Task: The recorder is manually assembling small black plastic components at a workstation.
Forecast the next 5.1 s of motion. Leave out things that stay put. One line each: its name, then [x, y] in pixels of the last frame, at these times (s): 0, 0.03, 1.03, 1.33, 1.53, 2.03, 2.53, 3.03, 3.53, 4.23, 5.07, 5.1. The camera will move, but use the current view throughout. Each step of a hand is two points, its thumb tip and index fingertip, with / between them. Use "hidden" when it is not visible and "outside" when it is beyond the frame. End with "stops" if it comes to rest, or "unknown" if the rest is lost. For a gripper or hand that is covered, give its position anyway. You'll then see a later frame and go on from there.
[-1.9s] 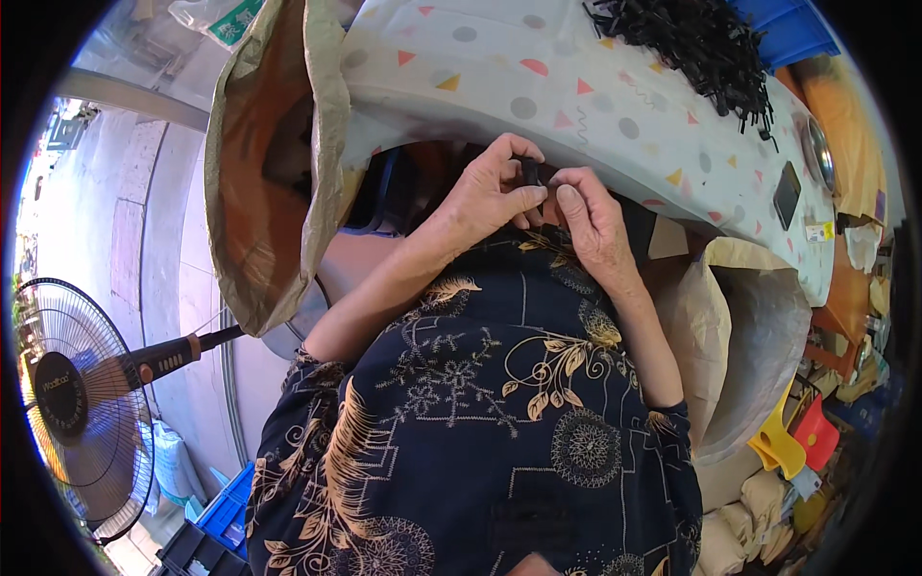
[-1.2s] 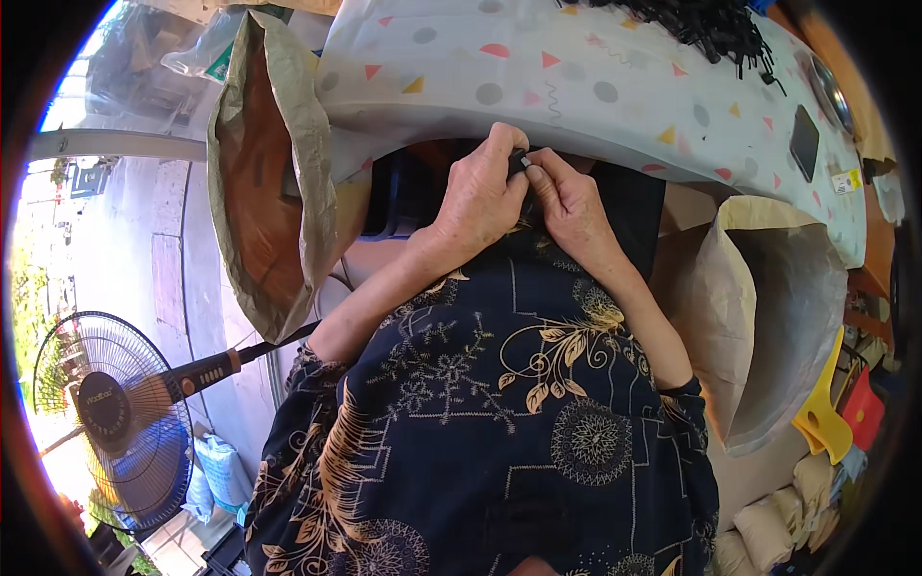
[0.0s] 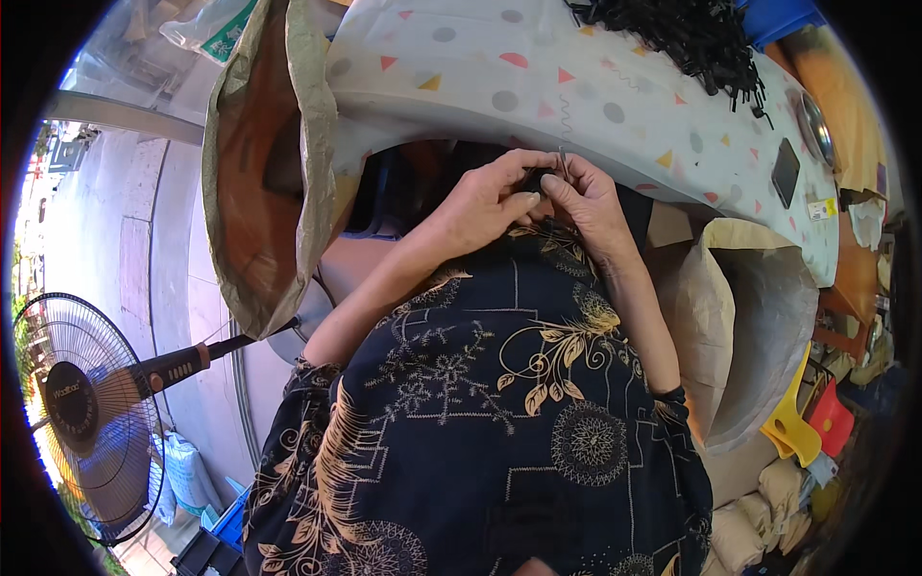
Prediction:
small metal trimming blade: [562, 160] [563, 161] [547, 162] [531, 115] [606, 102] [708, 97] [676, 85] [631, 72] [572, 61] [593, 83] [623, 89] [623, 90]
black plastic part: [534, 180] [534, 180] [542, 162] [528, 115] [511, 89] [259, 156] hidden hidden hidden hidden hidden hidden
black plastic part: hidden hidden hidden hidden hidden hidden [595, 79] [559, 48] [564, 56] [587, 81] [597, 105] [597, 106]
left hand: [537, 194]/[555, 164] [536, 194]/[552, 164] [535, 170]/[551, 141] [520, 128]/[541, 102] [483, 95]/[505, 67] [234, 152]/[232, 135] [579, 47]/[594, 71] [555, 54]/[557, 47] [563, 64]/[569, 48] [581, 89]/[594, 63] [590, 100]/[599, 83] [591, 104]/[601, 86]
right hand: [547, 175]/[538, 170] [546, 175]/[537, 167] [552, 165]/[537, 141] [538, 122]/[520, 103] [567, 104]/[548, 83] [699, 102]/[710, 95] [618, 93]/[610, 66] [580, 50]/[573, 47] [574, 57]/[568, 55] [601, 80]/[584, 74] [611, 95]/[607, 103] [609, 96]/[606, 106]

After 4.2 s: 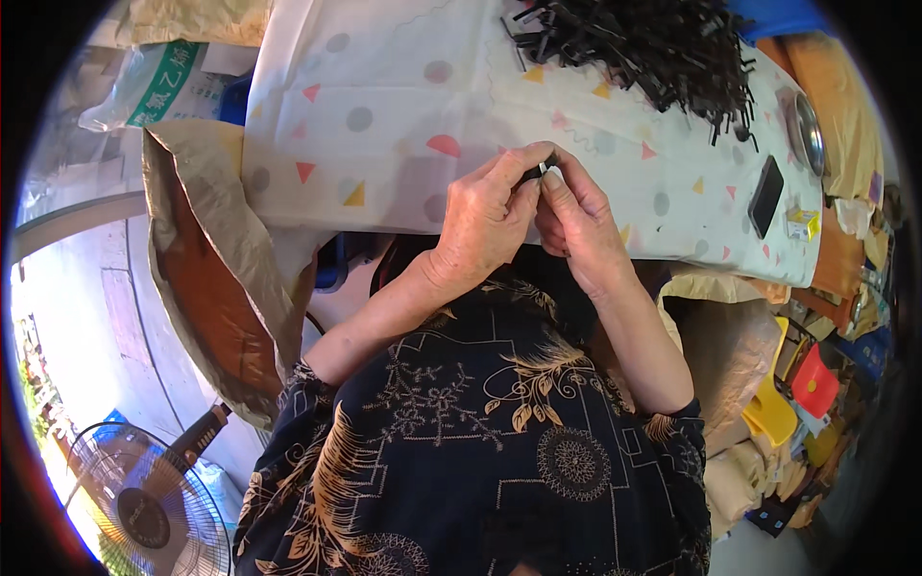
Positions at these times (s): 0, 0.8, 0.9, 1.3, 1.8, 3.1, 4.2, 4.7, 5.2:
small metal trimming blade: [543, 168] [578, 187] [578, 187] [543, 194] [527, 175] [634, 181] [534, 163] [545, 167] [562, 172]
black plastic part: [534, 173] [544, 214] [544, 214] [527, 189] [516, 171] hidden hidden hidden [511, 216]
black plastic part: hidden hidden hidden hidden hidden [609, 151] [524, 161] [540, 167] [547, 162]
left hand: [528, 181]/[544, 149] [535, 216]/[549, 179] [537, 219]/[551, 181] [528, 210]/[533, 172] [524, 188]/[524, 158] [582, 192]/[606, 132] [522, 176]/[532, 149] [530, 172]/[548, 151] [544, 163]/[551, 136]
right hand: [552, 171]/[534, 148] [562, 202]/[557, 204] [559, 203]/[556, 208] [550, 199]/[535, 208] [534, 183]/[524, 176] [620, 184]/[616, 203] [537, 171]/[531, 156] [553, 173]/[536, 156] [587, 188]/[577, 177]

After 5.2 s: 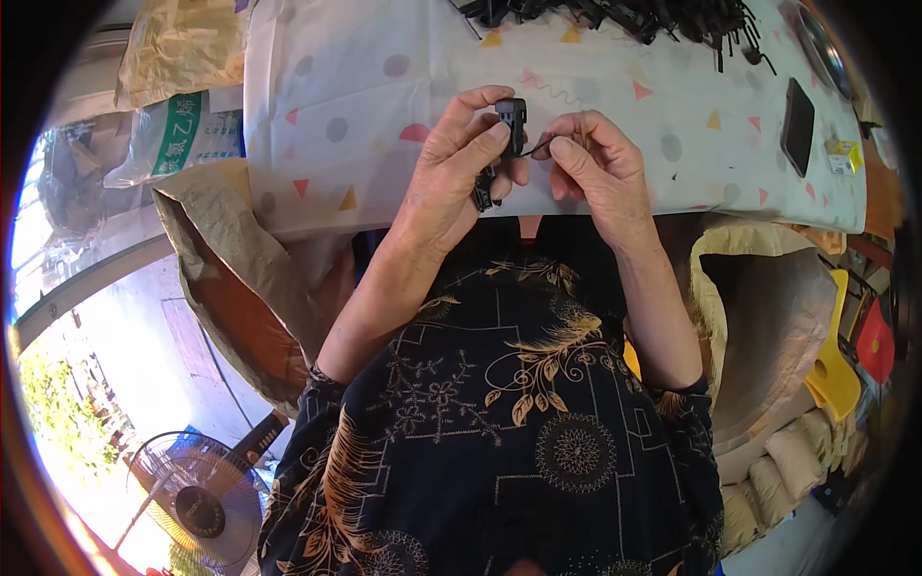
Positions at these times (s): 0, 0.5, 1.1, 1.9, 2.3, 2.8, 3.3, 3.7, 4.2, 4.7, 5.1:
small metal trimming blade: [539, 132] [557, 134] [497, 151] [713, 67] [659, 88] [557, 139] [480, 168] [469, 154] [467, 168] [497, 170] [527, 147]
black plastic part: [510, 125] [524, 153] [483, 146] [196, 230] hidden hidden hidden hidden hidden hidden hidden
black plastic part: hidden hidden hidden hidden hidden [530, 117] [453, 165] [441, 162] [448, 162] [486, 173] [484, 144]
left hand: [503, 127]/[511, 97] [528, 173]/[534, 132] [492, 163]/[479, 134] [209, 218]/[195, 208] [222, 269]/[210, 248] [450, 192]/[409, 101] [455, 195]/[453, 136] [457, 181]/[443, 132] [464, 178]/[448, 144] [488, 190]/[480, 155] [502, 156]/[497, 122]
right hand: [559, 143]/[549, 134] [539, 155]/[537, 156] [504, 156]/[498, 154] [689, 71]/[709, 68] [714, 76]/[725, 89] [554, 149]/[569, 178] [478, 181]/[489, 202] [468, 155]/[474, 180] [467, 166]/[467, 170] [499, 175]/[497, 181] [529, 155]/[520, 146]

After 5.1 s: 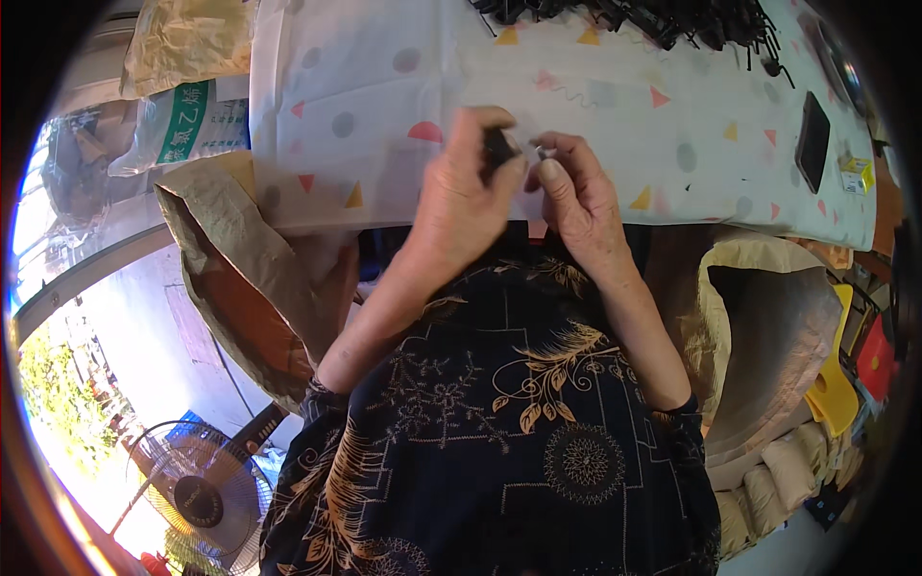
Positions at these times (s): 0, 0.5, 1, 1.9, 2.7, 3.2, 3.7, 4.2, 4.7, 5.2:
small metal trimming blade: [542, 153] [535, 140] hidden hidden [424, 169] [408, 176] [782, 81] [766, 122] [562, 154] [521, 169]
black plastic part: [497, 148] [497, 175] [470, 173] [377, 165] [414, 173] hidden hidden hidden hidden hidden
black plastic part: [776, 71] [776, 71] [776, 71] [776, 71] [776, 71] [776, 71] [776, 71] [752, 89] [519, 145] [481, 159]
left hand: [515, 161]/[511, 126] [485, 169]/[518, 135] [475, 193]/[480, 140] [386, 178]/[367, 145] [417, 187]/[409, 148] [284, 255]/[270, 228] [215, 235]/[197, 211] [571, 178]/[592, 90] [519, 177]/[533, 109] [514, 178]/[501, 137]
right hand: [543, 161]/[533, 151] [517, 161]/[510, 153] [497, 164]/[490, 152] [406, 149]/[406, 135] [422, 171]/[413, 158] [423, 192]/[409, 161] [781, 86]/[792, 78] [751, 121]/[752, 143] [549, 164]/[559, 190] [528, 165]/[526, 173]

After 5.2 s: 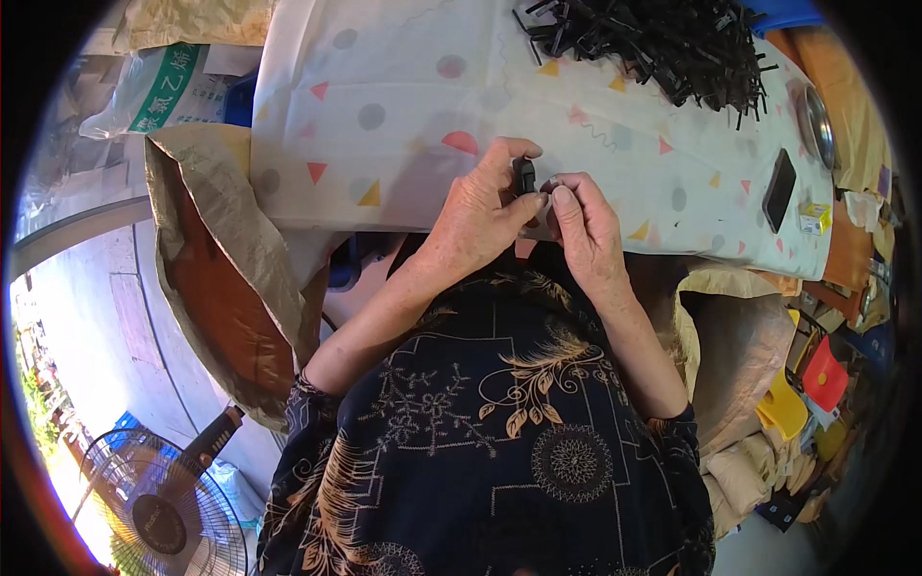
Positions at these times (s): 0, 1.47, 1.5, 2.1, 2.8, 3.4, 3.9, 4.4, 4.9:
small metal trimming blade: [549, 192] [592, 174] [588, 173] [554, 168] [545, 185] [741, 126] [752, 118] [718, 138] [538, 176]
black plastic part: [523, 177] [544, 189] [545, 192] [528, 188] [544, 181] [130, 238] hidden hidden hidden
black plastic part: hidden hidden hidden hidden hidden hidden hidden [688, 130] [511, 156]
left hand: [537, 198]/[529, 158] [533, 178]/[552, 148] [536, 183]/[557, 155] [529, 204]/[537, 165] [529, 191]/[547, 160] [141, 246]/[126, 221] [183, 272]/[181, 245] [268, 208]/[250, 176] [504, 200]/[510, 128]
right hand: [559, 189]/[550, 195] [574, 184]/[561, 174] [574, 183]/[561, 172] [541, 177]/[536, 173] [549, 190]/[535, 161] [732, 129]/[744, 123] [746, 117]/[746, 123] [710, 143]/[707, 167] [536, 187]/[541, 217]

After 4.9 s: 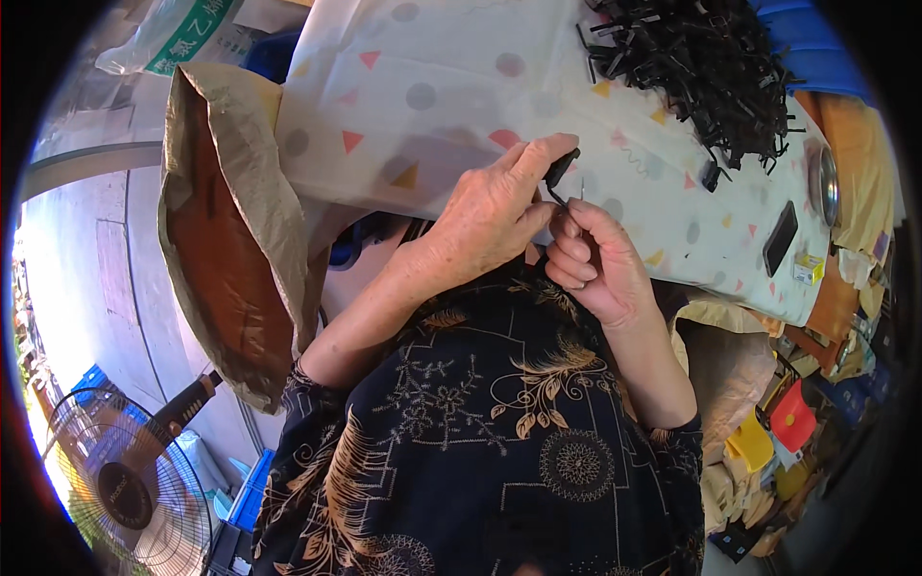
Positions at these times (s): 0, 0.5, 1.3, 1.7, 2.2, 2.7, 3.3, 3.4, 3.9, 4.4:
small metal trimming blade: [582, 192] [568, 190] [584, 194] [589, 193] [631, 192] [590, 190] [666, 181] [676, 180] [711, 177] hidden
black plastic part: [560, 167] [554, 189] [585, 190] [591, 196] [576, 174] [568, 205] [589, 204] [587, 201] [499, 125] [485, 108]
black plastic part: [710, 174] [710, 174] [710, 174] [710, 174] [710, 174] [710, 174] [710, 174] [710, 174] [701, 170] [612, 213]
left hand: [543, 207]/[567, 141] [535, 203]/[564, 170] [569, 204]/[586, 173] [570, 199]/[594, 175] [558, 175]/[566, 144] [560, 222]/[575, 183] [576, 220]/[582, 189] [575, 218]/[579, 187] [483, 129]/[492, 110] [615, 194]/[607, 200]
right hand: [578, 201]/[579, 231] [576, 189]/[563, 221] [592, 201]/[574, 176] [598, 199]/[583, 176] [607, 195]/[598, 191] [575, 200]/[574, 211] [596, 217]/[585, 213] [595, 213]/[583, 207] [696, 177]/[713, 184] [622, 227]/[633, 203]

